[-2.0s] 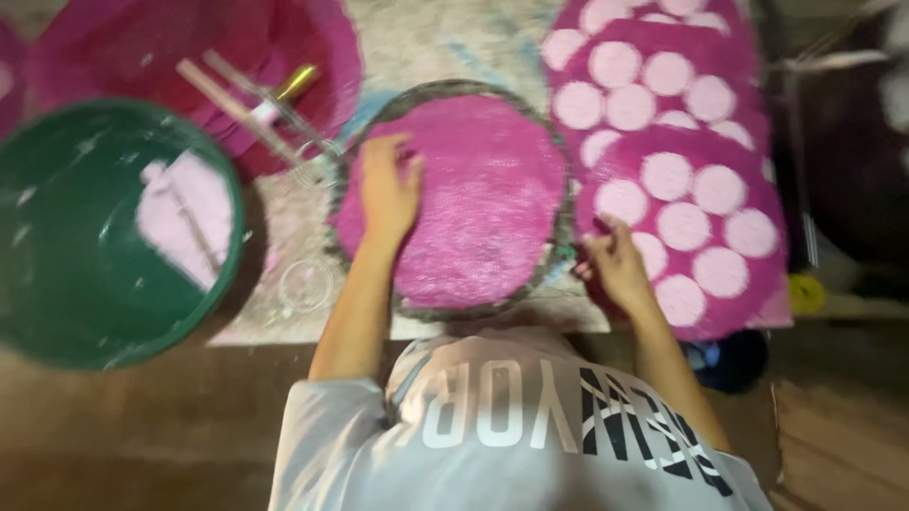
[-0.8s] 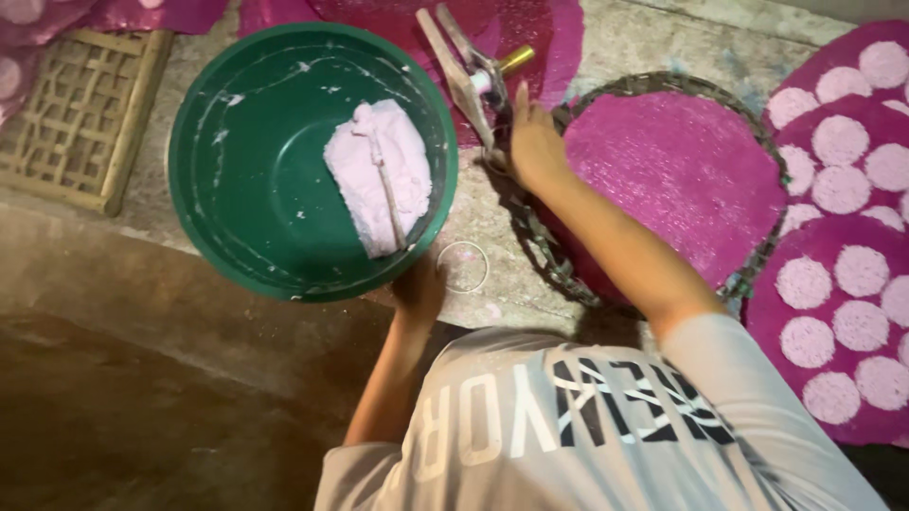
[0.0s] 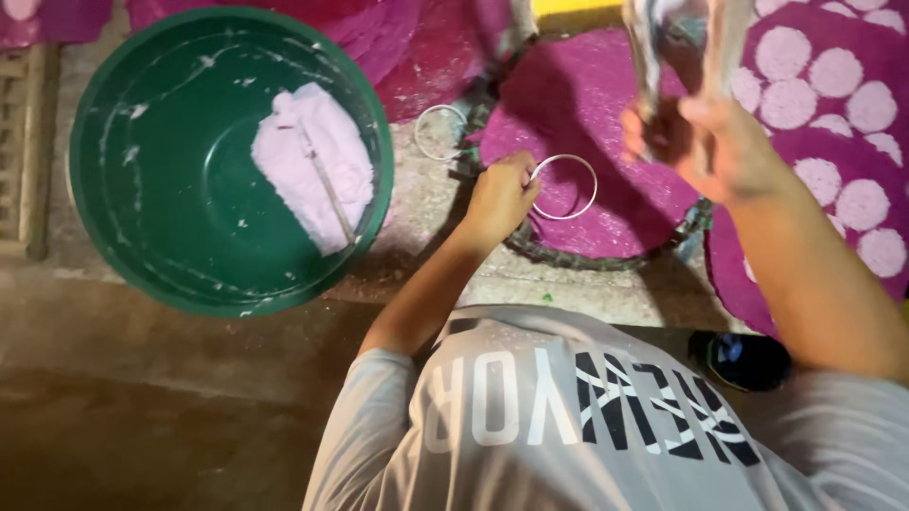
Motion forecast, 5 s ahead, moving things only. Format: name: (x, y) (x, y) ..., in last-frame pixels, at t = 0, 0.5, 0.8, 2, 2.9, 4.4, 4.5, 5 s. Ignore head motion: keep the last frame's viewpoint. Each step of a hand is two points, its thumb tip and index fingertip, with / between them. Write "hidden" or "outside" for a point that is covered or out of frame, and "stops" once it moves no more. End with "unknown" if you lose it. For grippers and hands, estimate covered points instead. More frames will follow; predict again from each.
wooden dough press with brass cylinder: (679, 28) (626, 178) (594, 166) (600, 149) (756, 151) (383, 416) (367, 420) (258, 313)
white ring mold: (562, 186) (575, 182) (575, 182) (575, 182) (572, 179) (518, 135) stops
left hand: (535, 180)/(529, 170) (506, 65)/(564, 75) (475, 80)/(509, 96) (499, 66)/(529, 82) (568, 216)/(564, 129) (336, 387)/(345, 366) (315, 396)/(331, 368) (218, 374)/(251, 336)
right hand: (685, 103)/(642, 106) (693, 172)/(669, 230) (647, 167)/(655, 224) (657, 154)/(666, 198) (812, 217)/(719, 205) (348, 467)/(361, 411) (345, 473)/(364, 429) (364, 294)/(352, 277)

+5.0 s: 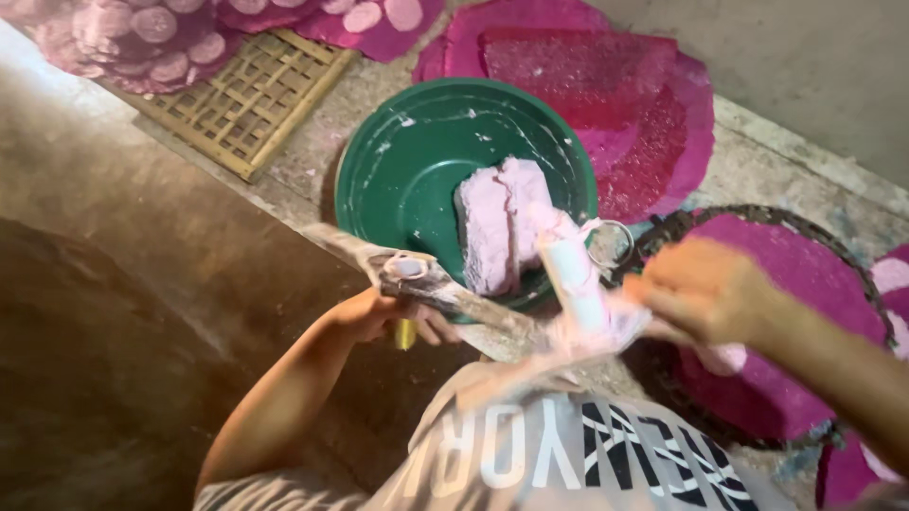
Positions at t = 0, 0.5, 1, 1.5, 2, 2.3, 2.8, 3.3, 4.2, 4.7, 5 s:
wooden dough press with brass cylinder: (454, 291) (508, 249) (500, 243) (503, 245) (499, 236) (485, 195) (380, 227) (368, 229) (408, 204) (459, 214) (499, 226)
flat metal spatula: (510, 234) (510, 234) (510, 234) (510, 234) (510, 234) (510, 234) (510, 234) (494, 255) (504, 270) (564, 229) (537, 240)
left hand: (433, 314)/(462, 302) (500, 296)/(510, 281) (499, 283)/(507, 266) (503, 287)/(509, 269) (504, 277)/(510, 242) (516, 209)/(495, 168) (426, 222)/(398, 191) (402, 242)/(389, 233) (434, 201)/(398, 174) (472, 224)/(455, 171) (516, 249)/(507, 199)
right hand: (632, 309)/(634, 291) (607, 285)/(607, 204) (599, 245)/(602, 216) (596, 253)/(613, 231) (579, 260)/(608, 217) (557, 238)/(554, 211) (600, 262)/(575, 236) (489, 278)/(496, 271) (529, 284)/(496, 257) (619, 240)/(597, 231) (574, 255)/(567, 247)

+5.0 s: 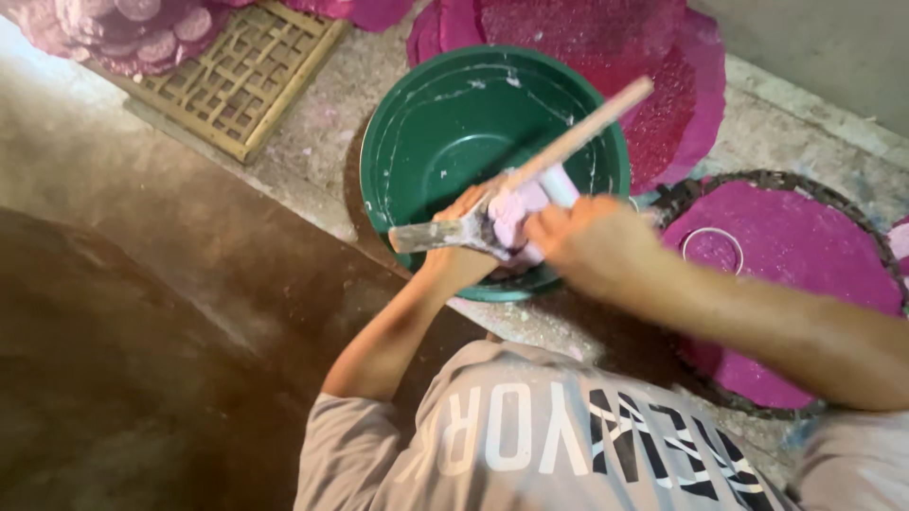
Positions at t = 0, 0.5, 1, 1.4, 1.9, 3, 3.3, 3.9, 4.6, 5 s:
wooden dough press with brass cylinder: (497, 210) (493, 201) (483, 190) (459, 196) (442, 180) (406, 113) (636, 252) (748, 365) (900, 324) (765, 315)
white ring mold: (712, 254) (712, 254) (712, 254) (712, 254) (712, 254) (712, 254) (712, 254) (712, 254) (689, 262) (682, 280)
flat metal spatula: (537, 223) (537, 214) (519, 207) (516, 181) (514, 196) (530, 233) (455, 235) stops
left hand: (516, 233)/(504, 182) (513, 229)/(505, 173) (504, 213)/(492, 161) (466, 198)/(448, 147) (462, 191)/(439, 137) (437, 157)/(424, 130) (583, 298)/(609, 265) (709, 386)/(733, 360) (665, 293)/(680, 275) (696, 176)/(770, 182)
right hand: (576, 235)/(568, 227) (574, 240)/(573, 228) (555, 228)/(555, 216) (638, 220)/(606, 190) (582, 222)/(574, 205) (543, 215)/(541, 161) (772, 203)/(747, 118) (807, 408)/(884, 356) (886, 414)/(847, 361) (833, 351)/(753, 372)

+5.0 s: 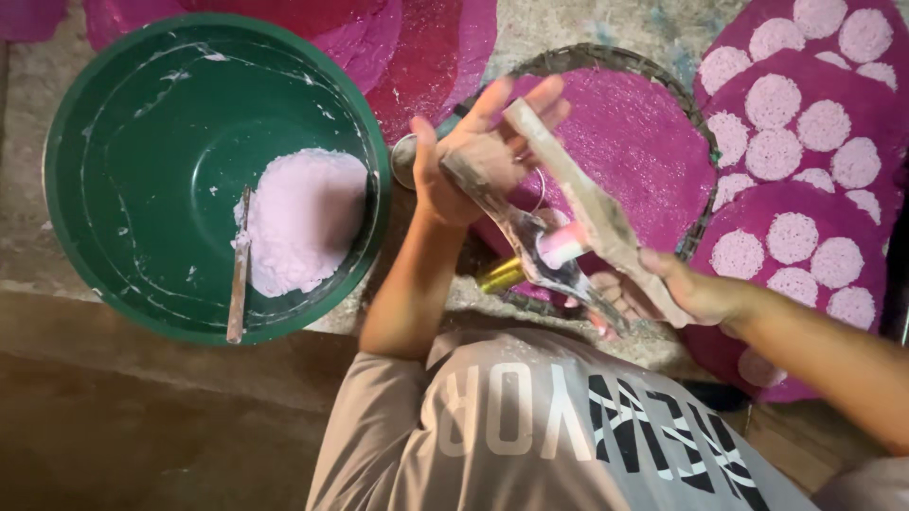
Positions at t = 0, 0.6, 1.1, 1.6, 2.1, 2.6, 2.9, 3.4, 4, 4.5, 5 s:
wooden dough press with brass cylinder: (564, 244) (522, 154) (537, 140) (534, 161) (525, 142) (655, 159) (719, 183) (761, 190) (752, 198) (769, 230) (759, 238)
white ring mold: (517, 187) (517, 187) (517, 187) (517, 187) (517, 187) (505, 185) (505, 185) (520, 96) (497, 139) (360, 95) (533, 155)
round dark woven tray: (585, 177) (585, 177) (585, 177) (585, 177) (585, 177) (585, 177) (585, 177) (578, 171) (611, 171) stops
round magenta mesh mat: (592, 180) (592, 180) (592, 180) (592, 180) (592, 180) (592, 180) (592, 180) (581, 175) (614, 169) stops
left hand: (416, 117)/(505, 87) (392, 103)/(397, 90) (428, 86)/(431, 84) (423, 101)/(431, 94) (411, 81)/(427, 73) (482, 211)/(499, 134) (499, 218)/(522, 142) (496, 108)/(474, 49) (480, 169)/(481, 149) (378, 136)/(378, 120) (520, 190)/(530, 181)
right hand: (650, 243)/(591, 280) (577, 158)/(571, 221) (586, 154)/(604, 196) (579, 165)/(597, 223) (575, 157)/(587, 196) (711, 228)/(648, 201) (767, 260)/(698, 208) (803, 274)/(731, 219) (794, 288)/(718, 233) (803, 320)/(731, 251) (790, 319)/(721, 260)

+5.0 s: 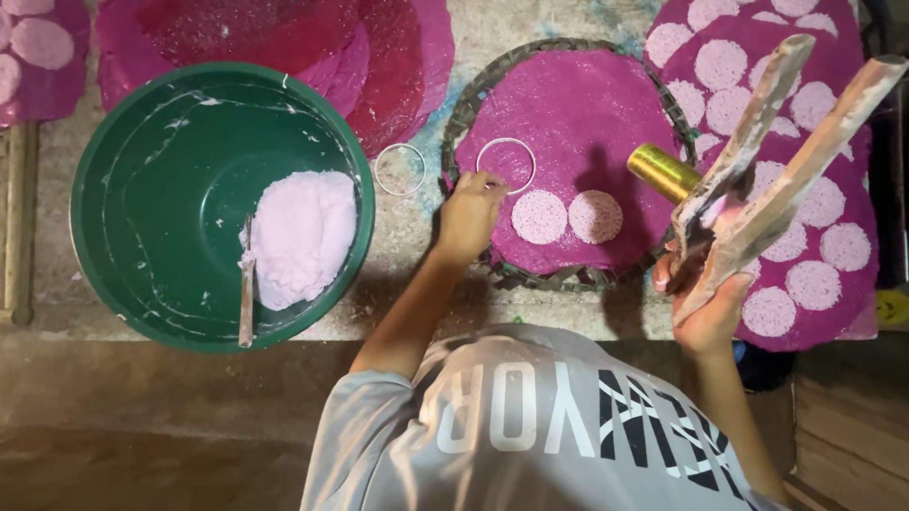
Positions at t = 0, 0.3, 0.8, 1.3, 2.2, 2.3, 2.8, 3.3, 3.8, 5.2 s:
wooden dough press with brass cylinder: (717, 210) (624, 183) (504, 151) (523, 142) (534, 133) (529, 132) (566, 102) (649, 136) (684, 143) (700, 141)
white ring mold: (506, 166) (507, 180) (507, 180) (507, 180) (507, 180) (507, 180) (506, 172) (507, 173) (505, 171) (524, 107)
left hand: (499, 199)/(507, 191) (499, 150)/(507, 107) (373, 102)/(409, 116) (407, 99)/(432, 114) (412, 78)/(442, 93) (417, 70)/(448, 82) (466, 151)/(477, 135) (498, 194)/(516, 150) (506, 198)/(527, 171) (544, 158)/(523, 48)
right hand: (757, 281)/(691, 237) (670, 224)/(625, 243) (551, 152)/(576, 194) (561, 142)/(581, 158) (569, 136)/(587, 167) (574, 135)/(591, 166) (610, 124)/(599, 161) (688, 173)/(643, 186) (715, 188)/(658, 203) (707, 194)/(664, 201)

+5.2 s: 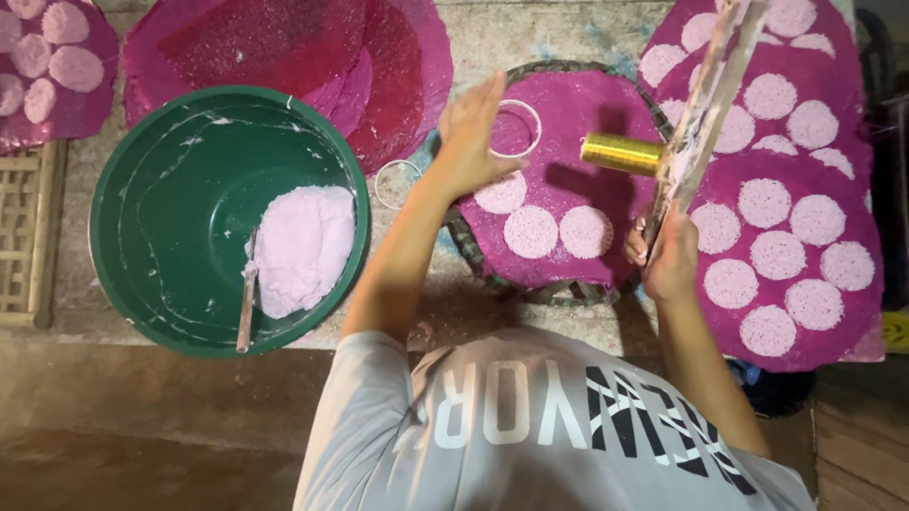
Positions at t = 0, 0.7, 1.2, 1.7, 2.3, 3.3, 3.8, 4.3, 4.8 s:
wooden dough press with brass cylinder: (679, 160) (462, 469) (233, 400) (115, 356) (117, 348) (208, 304) (190, 308) (215, 321) (203, 316)
white ring mold: (511, 129) (490, 131) stops
flat metal spatula: (249, 294) (249, 294) (248, 307) (248, 320) (270, 300) (253, 305) (234, 313) (238, 329) (255, 310)
left hand: (531, 177)/(508, 75) (439, 419)/(459, 398) (279, 440)/(287, 387) (150, 346)/(127, 334) (129, 331)/(87, 325) (237, 316)/(207, 278) (211, 311)/(188, 279) (227, 319)/(188, 280) (205, 312)/(153, 275)
right hand: (687, 211)/(648, 218) (526, 465)/(537, 400) (331, 291)/(312, 284) (205, 327)/(225, 318) (283, 315)/(290, 307) (273, 332)/(253, 322) (248, 339)/(235, 327) (226, 351)/(218, 340) (259, 335)/(254, 325)

